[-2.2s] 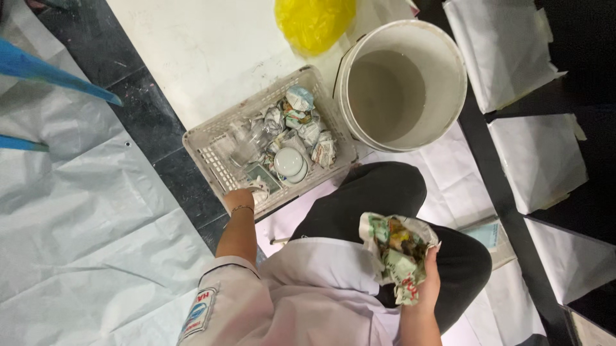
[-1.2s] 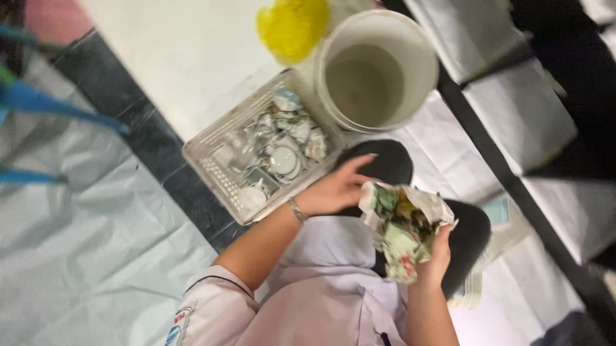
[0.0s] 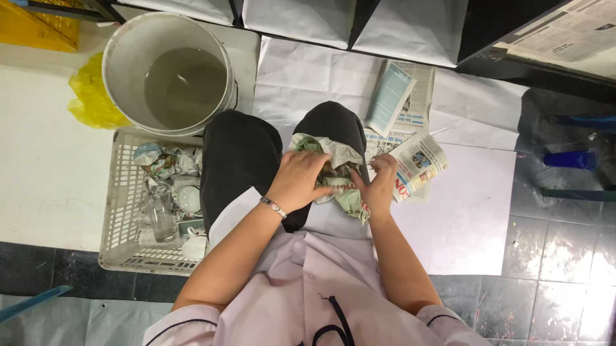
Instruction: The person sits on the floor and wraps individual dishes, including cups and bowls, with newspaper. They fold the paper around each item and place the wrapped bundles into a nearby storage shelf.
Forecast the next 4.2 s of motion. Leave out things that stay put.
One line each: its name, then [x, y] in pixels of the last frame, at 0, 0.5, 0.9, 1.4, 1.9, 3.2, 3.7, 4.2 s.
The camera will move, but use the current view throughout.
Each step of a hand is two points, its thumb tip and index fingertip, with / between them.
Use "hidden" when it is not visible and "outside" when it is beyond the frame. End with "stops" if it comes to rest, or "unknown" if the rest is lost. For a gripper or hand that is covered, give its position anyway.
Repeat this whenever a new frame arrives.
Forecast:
newspaper sheet with green photo: [333, 173] [331, 157] [330, 155] [336, 173] stops
left hand: [333, 194]/[328, 157] [315, 189]/[321, 174] [317, 197]/[322, 164] [296, 198]/[314, 189] [321, 205]/[322, 192] [307, 164]/[302, 156] [307, 166]/[315, 144] [307, 166]/[304, 137]
right hand: [352, 170]/[375, 159] [357, 174]/[354, 145] [364, 192]/[355, 173] [357, 203]/[357, 190] [362, 204]/[362, 188] [361, 177]/[364, 166] [369, 163]/[367, 167] [367, 162]/[369, 168]

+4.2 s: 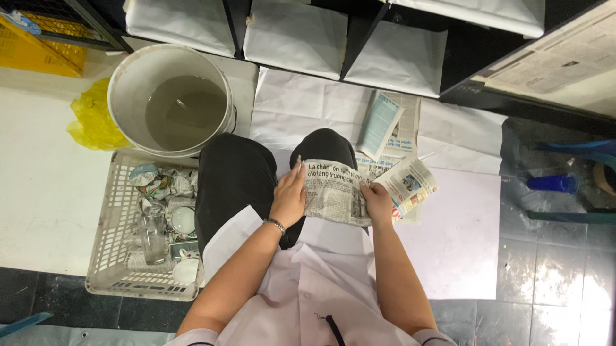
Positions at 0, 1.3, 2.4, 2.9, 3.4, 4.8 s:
newspaper sheet with green photo: [334, 191] [323, 180] [340, 197] [339, 194] [336, 188] [332, 194]
left hand: [305, 188]/[301, 161] [335, 221]/[312, 166] [323, 229]/[340, 216] [323, 207]/[325, 204] [318, 186]/[319, 186] [329, 199]/[300, 167]
right hand: [362, 184]/[364, 190] [331, 190]/[335, 170] [354, 259]/[361, 222] [358, 219]/[358, 208] [361, 196]/[365, 205] [345, 199]/[362, 183]

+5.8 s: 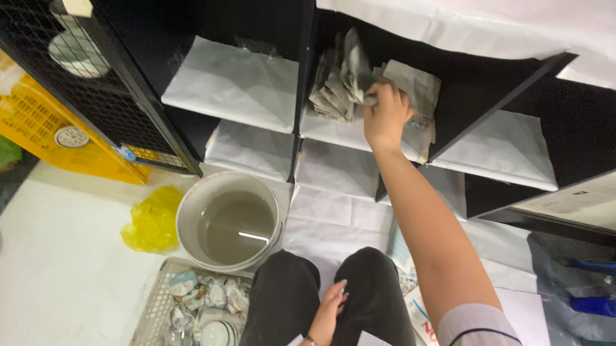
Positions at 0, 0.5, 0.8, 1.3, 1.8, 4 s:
newspaper sheet with green photo: [356, 69] [344, 86] [348, 78] [348, 78] hidden hidden
newspaper sheet with blue stripe: [183, 283] [183, 283] [183, 283] [183, 283] [183, 283] [191, 295]
left hand: [338, 294]/[345, 282] [340, 296]/[346, 287] [340, 290]/[345, 281] [325, 289]/[334, 282] [226, 327]/[235, 318] [206, 292]/[208, 298]
right hand: [368, 106]/[371, 91] [340, 120]/[338, 110] [344, 145]/[352, 109] [345, 259]/[343, 247] [300, 278]/[291, 269] [261, 336]/[258, 323]

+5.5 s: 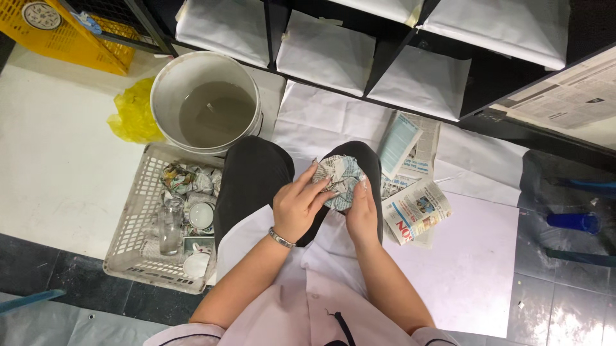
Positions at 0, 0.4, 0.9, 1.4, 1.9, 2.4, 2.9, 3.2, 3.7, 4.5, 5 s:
newspaper sheet with blue stripe: [338, 181] [332, 179] [325, 169] [339, 175] [338, 171] [331, 170] [318, 167] [326, 170] [347, 196] [329, 202] [319, 194]
left hand: [331, 193]/[328, 180] [309, 177]/[304, 180] [304, 169]/[301, 170] [329, 184]/[333, 165] [300, 171]/[320, 161] [306, 180]/[305, 164] [266, 169]/[288, 158] [294, 173]/[304, 165] [311, 184]/[320, 185] [303, 179]/[311, 184] [304, 193]/[297, 179]
right hand: [362, 183]/[351, 167] [349, 182]/[344, 163] [329, 185]/[340, 157] [359, 171]/[356, 160] [386, 162]/[373, 152] [338, 206]/[349, 184] [335, 206]/[333, 191] [328, 200]/[350, 168] [369, 169]/[371, 165] [353, 186]/[340, 181] [333, 204]/[329, 191]

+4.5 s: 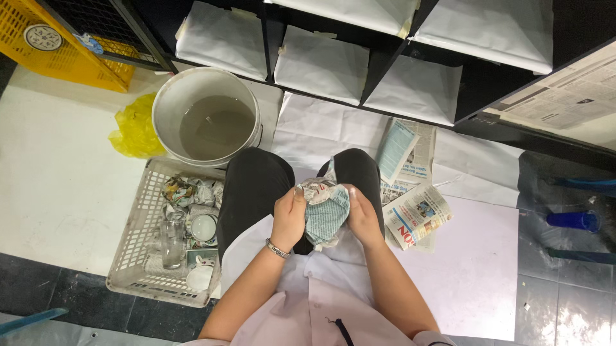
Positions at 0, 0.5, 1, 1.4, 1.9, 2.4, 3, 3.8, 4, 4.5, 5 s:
newspaper sheet with blue stripe: [325, 210] [324, 200] [298, 234] [302, 235] [309, 219] [306, 221] [295, 224] [288, 215] [279, 215] [284, 188] [302, 177]
small white cup with dark rim: hidden hidden hidden hidden [188, 265] [207, 276] [208, 277] [207, 270] stops
left hand: [301, 187]/[309, 193] [301, 201]/[294, 188] [316, 236]/[319, 222] [280, 222]/[289, 214] [181, 265]/[185, 262] [203, 275]/[204, 270] [214, 273]/[211, 269] [216, 269]/[205, 267] [215, 263]/[206, 262] [230, 216]/[226, 191] [269, 180]/[277, 173]
right hand: [351, 193]/[337, 189] [332, 211]/[327, 199] [323, 234]/[315, 221] [320, 224]/[311, 210] [328, 213]/[326, 202] [325, 217]/[321, 204] [318, 221]/[312, 210] [309, 218]/[305, 207] [303, 222]/[297, 210] [310, 232]/[296, 226] [345, 229]/[347, 221]

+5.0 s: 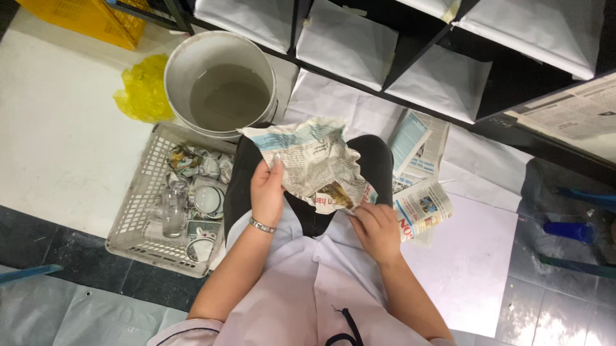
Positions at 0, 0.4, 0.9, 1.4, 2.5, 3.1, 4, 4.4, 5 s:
newspaper sheet with blue stripe: [313, 163] [330, 172] [385, 208] [375, 201] [360, 202] [363, 207] [357, 203] [354, 205] [362, 191]
left hand: [278, 163]/[287, 156] [295, 161]/[301, 156] [374, 187]/[391, 166] [365, 199]/[377, 180] [362, 232]/[361, 181] [358, 237]/[364, 187] [341, 151]/[332, 165] [330, 145]/[331, 142] [328, 207]/[359, 199]
right hand: [351, 219]/[355, 212] [374, 232]/[371, 226] [371, 260]/[367, 253] [371, 243]/[373, 226] [375, 168]/[384, 159] [388, 176]/[390, 160] [397, 165]/[397, 166] [395, 164]/[395, 163] [394, 233]/[382, 211]

